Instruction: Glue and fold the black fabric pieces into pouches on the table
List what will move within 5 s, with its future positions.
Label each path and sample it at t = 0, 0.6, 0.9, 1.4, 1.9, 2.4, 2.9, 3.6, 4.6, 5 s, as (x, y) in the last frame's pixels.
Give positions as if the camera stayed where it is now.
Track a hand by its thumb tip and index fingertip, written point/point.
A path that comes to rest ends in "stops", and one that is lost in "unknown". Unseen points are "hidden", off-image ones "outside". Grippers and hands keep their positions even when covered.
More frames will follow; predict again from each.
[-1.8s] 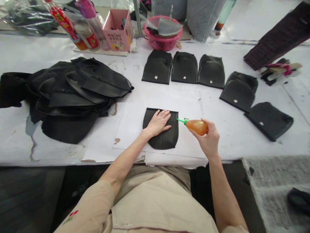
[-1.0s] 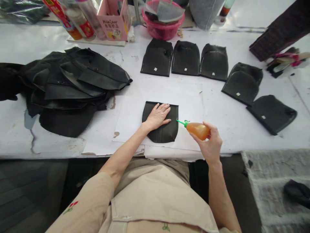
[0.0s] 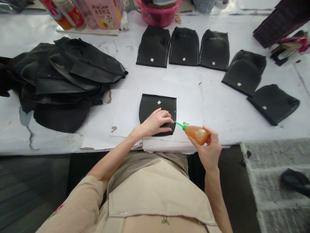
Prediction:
amber glue bottle with green nozzle: (197, 135) (196, 141) (195, 145) (195, 145) (202, 145) (203, 146) (198, 147) (195, 148) (191, 149) (188, 151)
left hand: (170, 128)/(172, 122) (168, 131)/(169, 129) (168, 131)/(169, 128) (168, 131)/(170, 128) (167, 130)/(170, 127) (174, 125)/(174, 121) (173, 125)/(174, 121) (173, 125)/(174, 121) (163, 141)/(168, 122) (164, 139)/(168, 121)
right hand: (190, 137)/(203, 127) (189, 144)/(202, 134) (189, 149)/(202, 139) (190, 149)/(202, 139) (199, 149)/(208, 139) (196, 148)/(212, 142) (190, 149)/(207, 143) (188, 151)/(203, 144) (184, 153)/(198, 144) (182, 155)/(196, 145)

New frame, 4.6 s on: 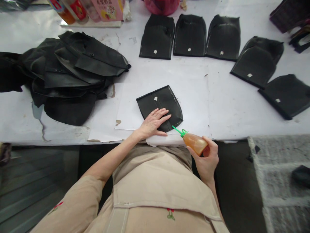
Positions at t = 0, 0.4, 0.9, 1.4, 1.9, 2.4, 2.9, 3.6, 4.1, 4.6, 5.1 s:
amber glue bottle with green nozzle: (195, 143) (192, 144) (191, 144) (190, 143) (187, 142) (200, 144) (210, 143) (198, 141) (198, 141) (197, 141) (194, 141)
black fabric pouch piece: (160, 109) (161, 108) (160, 108) (161, 107) (161, 107) (161, 107) (165, 105) (165, 105) (165, 106) (165, 108) (165, 109)
left hand: (166, 135)/(171, 116) (168, 133)/(172, 115) (162, 132)/(168, 122) (164, 130)/(170, 119) (162, 129)/(170, 120) (164, 128)/(171, 118) (171, 122)/(175, 113) (174, 122)/(176, 112) (172, 120)/(176, 112) (174, 119)/(176, 111) (174, 118)/(176, 111)
right hand: (188, 147)/(203, 138) (186, 148)/(201, 139) (185, 148)/(200, 138) (183, 147)/(197, 138) (180, 146)/(193, 136) (203, 144)/(202, 136) (207, 144)/(219, 140) (189, 143)/(206, 137) (190, 143)/(207, 137) (189, 143)/(206, 137) (186, 143)/(203, 137)

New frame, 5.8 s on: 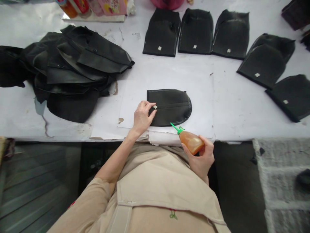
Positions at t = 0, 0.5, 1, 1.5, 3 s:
amber glue bottle with green nozzle: (191, 142) (180, 139) (169, 138) (182, 135) (240, 118)
black fabric pouch piece: (169, 107) (169, 107) (169, 106) (168, 109) (162, 45)
left hand: (155, 111)/(156, 105) (150, 113)/(150, 106) (149, 112)/(150, 107) (149, 110)/(148, 106) (156, 56)/(156, 40)
right hand: (183, 144)/(199, 137) (174, 142)/(187, 133) (163, 142)/(175, 131) (184, 134)/(183, 127) (255, 119)/(242, 112)

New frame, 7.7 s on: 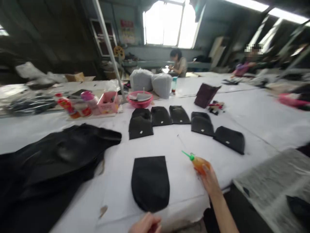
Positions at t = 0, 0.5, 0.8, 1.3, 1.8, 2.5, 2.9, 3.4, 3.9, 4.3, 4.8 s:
amber glue bottle with green nozzle: (200, 165) (203, 166) (204, 165) (169, 164) (162, 168) (185, 166) (194, 173) (192, 174) (192, 174) (193, 174) (187, 169)
black fabric pouch piece: (151, 183) (151, 183) (151, 183) (148, 181) (146, 183) (153, 181) (149, 175) (150, 170) (152, 174) (154, 181) (153, 178)
right hand: (203, 164)/(202, 160) (206, 164)/(202, 160) (207, 164)/(203, 161) (175, 162)/(170, 158) (166, 165)/(162, 161) (190, 165)/(186, 161) (199, 171)/(195, 167) (196, 172)/(192, 169) (198, 173)/(193, 170) (198, 173)/(193, 170) (186, 168)/(189, 165)

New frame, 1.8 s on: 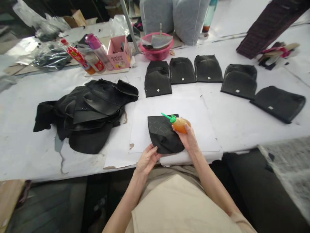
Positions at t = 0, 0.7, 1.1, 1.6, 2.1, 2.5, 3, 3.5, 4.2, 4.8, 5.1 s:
amber glue bottle with green nozzle: (181, 125) (207, 126) (216, 133) (213, 134) (213, 135) (214, 135) (208, 129) (201, 120) (200, 119) (199, 117) (198, 117)
black fabric pouch piece: (165, 135) (170, 135) (167, 130) (167, 127) (170, 129) (172, 135) (170, 133) stops
left hand: (158, 146)/(156, 143) (158, 130)/(160, 131) (145, 107)/(144, 106) (166, 125)/(165, 120) (163, 114)/(163, 117) (168, 110)/(167, 113) (176, 124)/(174, 118) (178, 127)/(176, 115) stops
right hand: (185, 123)/(181, 120) (214, 125)/(209, 122) (224, 132)/(218, 129) (219, 133)/(214, 130) (220, 134)/(215, 131) (221, 134)/(215, 131) (208, 128)/(211, 126) (195, 122)/(206, 114) (194, 122)/(202, 112) (193, 120)/(200, 110) (192, 120)/(199, 109)

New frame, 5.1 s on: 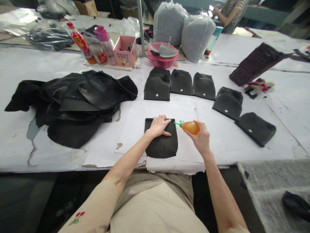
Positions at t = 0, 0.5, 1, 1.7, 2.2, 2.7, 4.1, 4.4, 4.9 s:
amber glue bottle with green nozzle: (190, 127) (192, 135) (194, 143) (197, 153) (196, 155) (197, 158) (199, 168) (197, 163) (205, 165)
left hand: (170, 135)/(170, 122) (170, 135)/(170, 122) (170, 135)/(169, 121) (168, 136)/(169, 124) (171, 152)/(172, 143) (171, 154)/(172, 148) (169, 151)/(171, 151) (170, 151)/(171, 150) (173, 147)/(173, 146)
right hand: (184, 129)/(192, 121) (186, 137)/(195, 128) (188, 144)/(198, 135) (190, 154)/(201, 145) (190, 157)/(201, 148) (191, 161)/(203, 151) (194, 172)/(204, 161) (193, 167)/(201, 156) (200, 168)/(210, 159)

